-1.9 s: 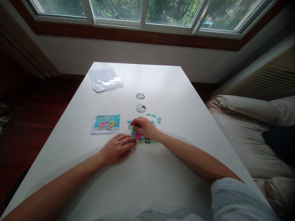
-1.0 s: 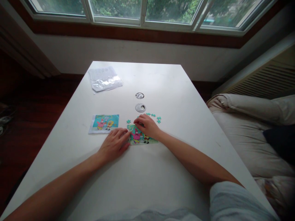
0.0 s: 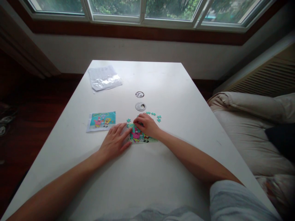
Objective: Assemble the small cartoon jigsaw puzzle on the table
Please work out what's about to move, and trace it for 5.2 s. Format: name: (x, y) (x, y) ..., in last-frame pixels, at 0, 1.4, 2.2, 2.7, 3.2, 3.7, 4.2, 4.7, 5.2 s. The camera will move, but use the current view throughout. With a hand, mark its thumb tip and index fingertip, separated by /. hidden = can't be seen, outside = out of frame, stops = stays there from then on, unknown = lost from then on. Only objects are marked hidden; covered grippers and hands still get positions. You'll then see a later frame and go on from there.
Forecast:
teal jigsaw piece: (153, 114) (153, 114) (153, 114) (153, 114) (146, 115) (153, 110) (153, 114) stops
left hand: (130, 141)/(133, 129) (132, 149)/(137, 134) (131, 151)/(136, 148) stops
right hand: (136, 124)/(134, 125) (163, 111)/(161, 112) (156, 115)/(155, 114) (154, 115)/(154, 115) (148, 118)/(147, 115) (155, 112)/(154, 110) (156, 114)/(153, 113) (155, 115)/(153, 114) (149, 122)/(147, 121)

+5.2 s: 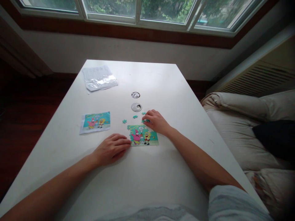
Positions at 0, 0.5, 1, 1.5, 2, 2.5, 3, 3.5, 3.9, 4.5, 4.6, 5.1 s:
partly assembled cartoon jigsaw puzzle: (142, 135) (142, 135) (137, 139) stops
teal jigsaw piece: (143, 122) (144, 121) (143, 120) (139, 126) (139, 125) (140, 126) (139, 126) (138, 124) (140, 122) (142, 120) (144, 118) (155, 110)
right hand: (144, 122)/(143, 121) (146, 121)/(144, 121) (144, 120)/(143, 119) (141, 127)/(138, 123) (141, 127)/(138, 123) (141, 126)/(137, 126) (141, 128)/(136, 124) (140, 126)/(137, 123) (141, 124)/(138, 121) (143, 121)/(143, 119) (145, 118)/(145, 116) (156, 110)/(155, 108)

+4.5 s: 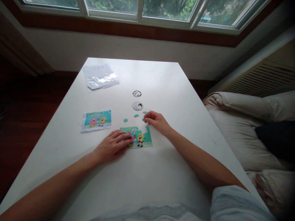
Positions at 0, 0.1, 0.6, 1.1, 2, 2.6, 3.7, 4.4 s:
teal jigsaw piece: (144, 119) (146, 117) (157, 109) (154, 111) stops
right hand: (144, 120)/(145, 118) (147, 117)/(147, 115) (158, 109)/(157, 107) (157, 111)/(154, 109) (157, 111)/(154, 109) (147, 114)/(146, 112) (153, 112)/(151, 112) (147, 115)/(146, 114)

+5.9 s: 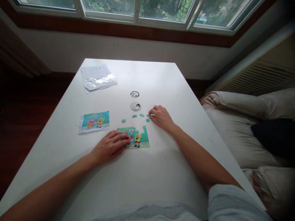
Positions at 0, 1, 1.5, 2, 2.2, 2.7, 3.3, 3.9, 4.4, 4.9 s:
partly assembled cartoon jigsaw puzzle: (133, 138) (130, 135) (130, 135) (130, 135) (130, 135) (130, 135) (128, 134) stops
teal jigsaw piece: (148, 115) (137, 125) (137, 127) (136, 127) (136, 127) (136, 128) (134, 128) (134, 128) (134, 128) hidden
left hand: (123, 147)/(131, 142) (122, 144)/(129, 139) (122, 144)/(129, 139) (122, 144)/(129, 139) (122, 144)/(129, 139) (122, 144)/(128, 139) (121, 142)/(126, 139) stops
right hand: (150, 116)/(150, 116) (139, 126)/(135, 124) (138, 126)/(135, 126) (140, 127)/(135, 127) (139, 127)/(135, 128) (138, 127)/(136, 128) (139, 131)/(135, 132) (143, 124)/(138, 124) (152, 114)/(148, 115) (154, 115)/(152, 116)

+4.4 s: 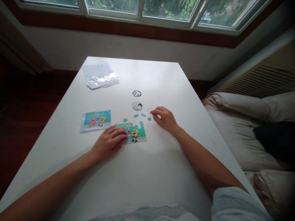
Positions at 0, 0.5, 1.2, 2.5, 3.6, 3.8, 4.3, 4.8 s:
partly assembled cartoon jigsaw puzzle: (130, 133) (129, 133) (129, 135) (129, 135) (134, 135) stops
teal jigsaw piece: (143, 115) (143, 115) (143, 115) (145, 117) (143, 121) (144, 122) (143, 122) (142, 125)
left hand: (122, 141)/(128, 138) (122, 140)/(126, 139) (122, 141)/(126, 141) (112, 127)/(114, 128) (125, 152)/(130, 150) (125, 152)/(130, 151) (124, 149)/(130, 147) (125, 148)/(131, 145)
right hand: (154, 114)/(150, 115) (157, 115)/(154, 116) (156, 114)/(153, 115) (146, 118)/(146, 118) (144, 122)/(143, 121) (143, 123)/(144, 122) (143, 122)/(141, 119) (143, 125)/(141, 124)

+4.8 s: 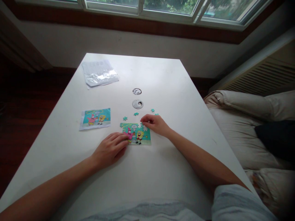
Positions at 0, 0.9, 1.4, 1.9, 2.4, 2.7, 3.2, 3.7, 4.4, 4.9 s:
partly assembled cartoon jigsaw puzzle: (136, 134) (135, 138) (136, 139) (137, 140) (136, 138) (136, 138) (135, 138) stops
teal jigsaw piece: (142, 124) (124, 127) (125, 129) (125, 130) (124, 129) (126, 130) (143, 113) stops
right hand: (143, 123)/(141, 123) (126, 132)/(124, 131) (128, 129)/(124, 130) (127, 128)/(126, 131) (126, 129)/(124, 131) (126, 130)/(126, 130) (144, 115)/(140, 112) (140, 134)/(139, 129) (125, 126)/(125, 126) (122, 128)/(121, 130)

